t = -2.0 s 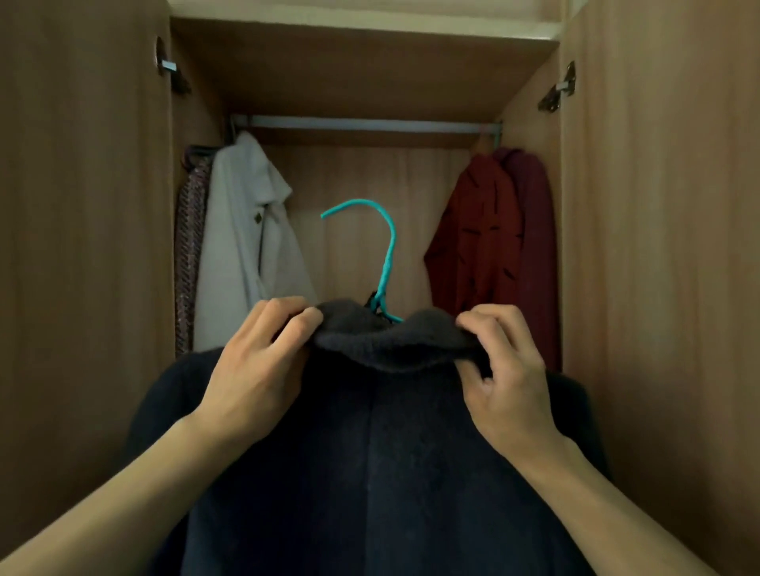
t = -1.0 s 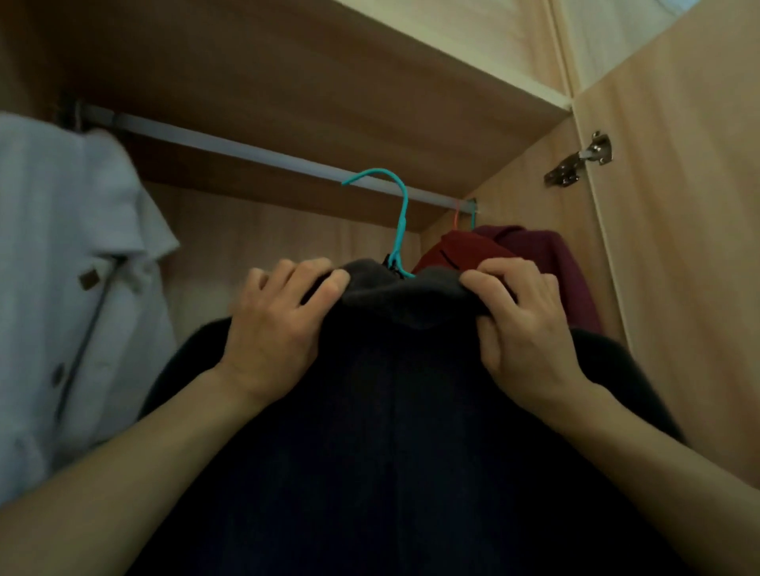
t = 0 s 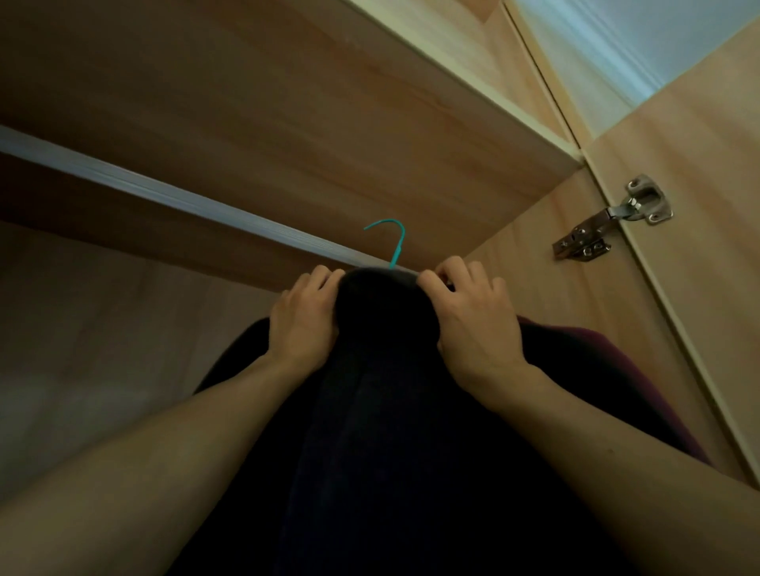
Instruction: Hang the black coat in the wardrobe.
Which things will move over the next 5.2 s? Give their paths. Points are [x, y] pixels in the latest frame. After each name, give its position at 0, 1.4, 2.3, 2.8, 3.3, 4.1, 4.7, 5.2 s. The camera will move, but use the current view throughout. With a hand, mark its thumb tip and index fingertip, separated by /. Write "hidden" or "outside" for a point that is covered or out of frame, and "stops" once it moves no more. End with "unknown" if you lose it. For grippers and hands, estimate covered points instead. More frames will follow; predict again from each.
black coat on teal hanger: [398, 457] [447, 542] outside stops
left hand: [332, 304]/[340, 288] [432, 408]/[402, 348] [376, 533]/[301, 459] outside/[377, 559] outside outside outside unknown
right hand: [431, 300]/[422, 278] [420, 409]/[416, 336] [415, 543]/[414, 435] outside/[438, 567] outside outside outside unknown

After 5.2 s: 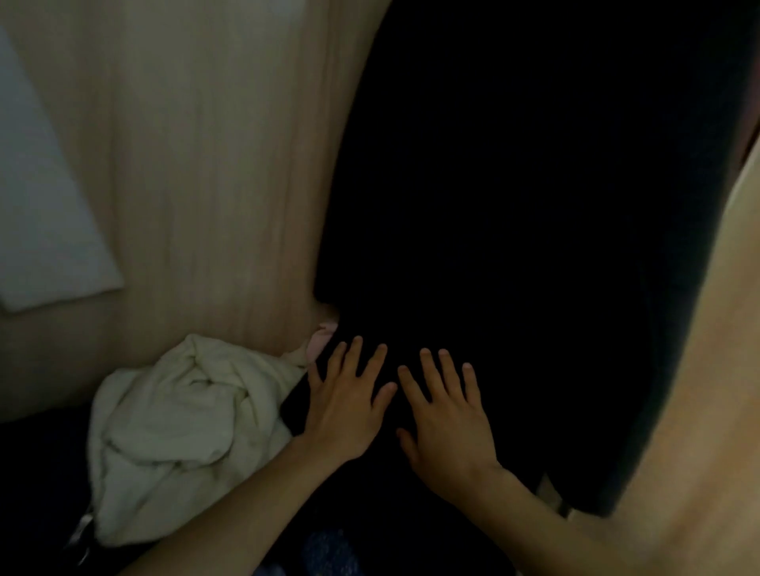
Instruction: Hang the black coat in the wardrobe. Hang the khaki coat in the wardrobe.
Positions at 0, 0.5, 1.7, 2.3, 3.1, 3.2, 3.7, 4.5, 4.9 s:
left hand: [392, 383]/[381, 342] outside/[409, 502] unknown
right hand: [396, 419]/[404, 355] outside/[466, 510] unknown

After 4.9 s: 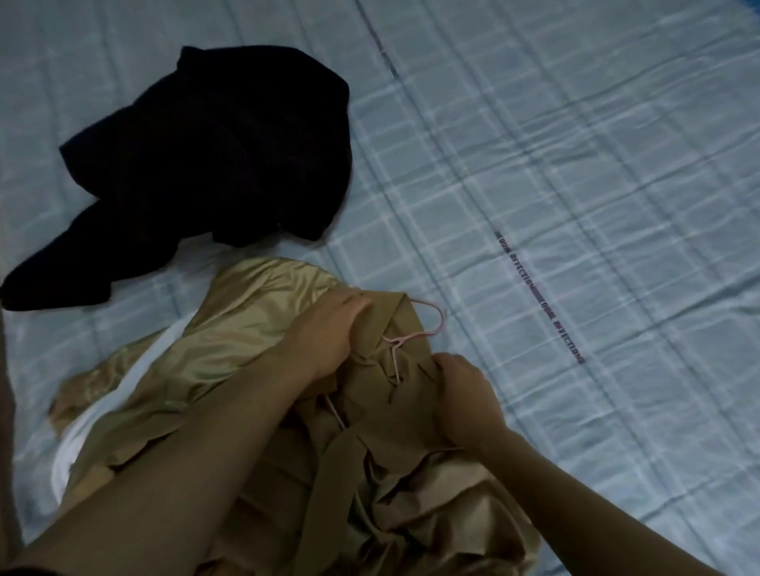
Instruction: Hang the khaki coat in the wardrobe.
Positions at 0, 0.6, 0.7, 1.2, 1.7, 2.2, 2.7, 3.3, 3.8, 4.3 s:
khaki satin coat on pink hanger: [332, 445] [324, 451] [326, 448] [319, 456] outside hidden hidden hidden hidden hidden
left hand: [343, 323]/[369, 293] [358, 329]/[365, 323] [353, 334]/[359, 327] [322, 296]/[307, 305] [294, 207]/[275, 227] unknown
right hand: [436, 388]/[431, 370] [408, 387]/[405, 372] [405, 384]/[402, 378] [404, 339]/[394, 343] [573, 327]/[573, 354] unknown

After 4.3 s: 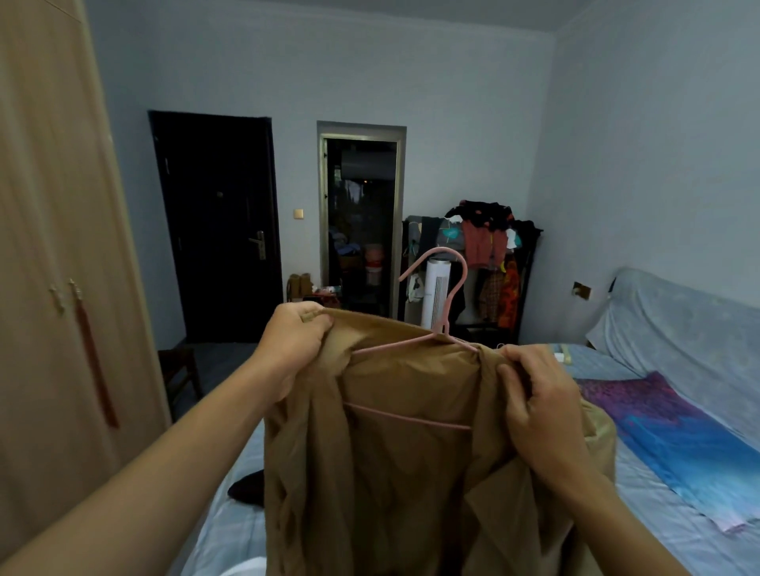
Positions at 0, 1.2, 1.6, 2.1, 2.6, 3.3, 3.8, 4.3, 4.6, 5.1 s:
khaki satin coat on pink hanger: [422, 487] [417, 496] [424, 498] [432, 495] [419, 504] [393, 516] outside hidden hidden hidden
left hand: [329, 316]/[345, 326] [334, 363]/[351, 355] [398, 350]/[414, 340] [432, 350]/[423, 356] [407, 340]/[406, 336] [362, 331]/[374, 320] [377, 415]/[393, 368] unknown
right hand: [504, 364]/[495, 357] [504, 354]/[497, 347] [497, 361]/[487, 354] [458, 354]/[452, 345] [464, 365]/[434, 337] [443, 334]/[434, 329] [510, 393]/[501, 379] unknown

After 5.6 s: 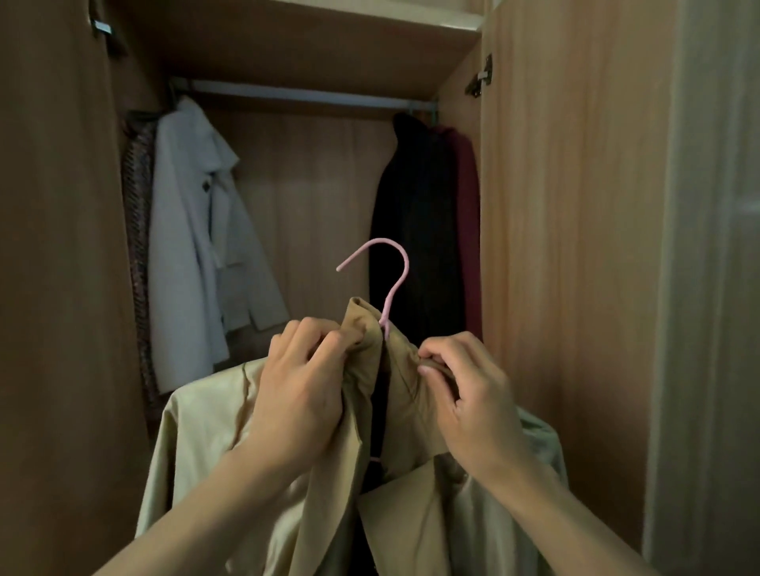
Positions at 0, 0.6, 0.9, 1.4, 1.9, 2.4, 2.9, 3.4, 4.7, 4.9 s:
khaki satin coat on pink hanger: [362, 493] [381, 389] [355, 329] [343, 267] [355, 232] [367, 196] [388, 189] [415, 201] [422, 245] [422, 245]
left hand: [341, 348]/[349, 336] [355, 305]/[363, 295] [337, 264]/[346, 255] [329, 210]/[335, 208] [340, 177]/[343, 175] [357, 138]/[360, 135] [374, 134]/[377, 137] [404, 156]/[391, 141] [411, 239]/[399, 226] [404, 240]/[396, 233]
right hand: [424, 366]/[416, 349] [413, 309]/[408, 303] [389, 266]/[383, 262] [371, 215]/[365, 210] [370, 180]/[367, 176] [378, 136]/[380, 134] [388, 130]/[389, 128] [393, 165]/[397, 140] [404, 224]/[404, 200] [401, 234]/[399, 211]

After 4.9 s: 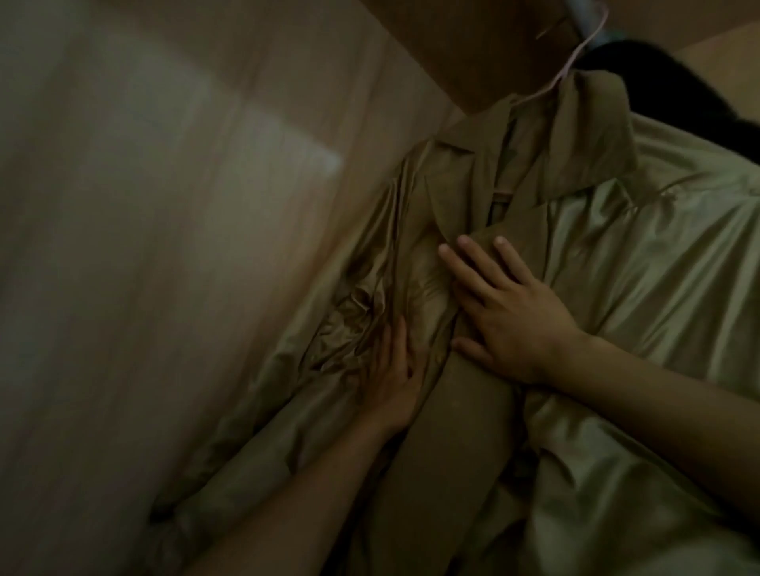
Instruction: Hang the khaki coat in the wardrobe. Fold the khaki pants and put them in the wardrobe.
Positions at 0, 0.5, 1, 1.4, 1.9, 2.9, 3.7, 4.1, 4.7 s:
left hand: [427, 349]/[399, 317] [428, 555]/[339, 465] [427, 564]/[354, 497] outside/[300, 562] outside unknown
right hand: [449, 343]/[453, 278] [418, 467]/[408, 389] [409, 522]/[398, 432] outside/[351, 507] outside unknown

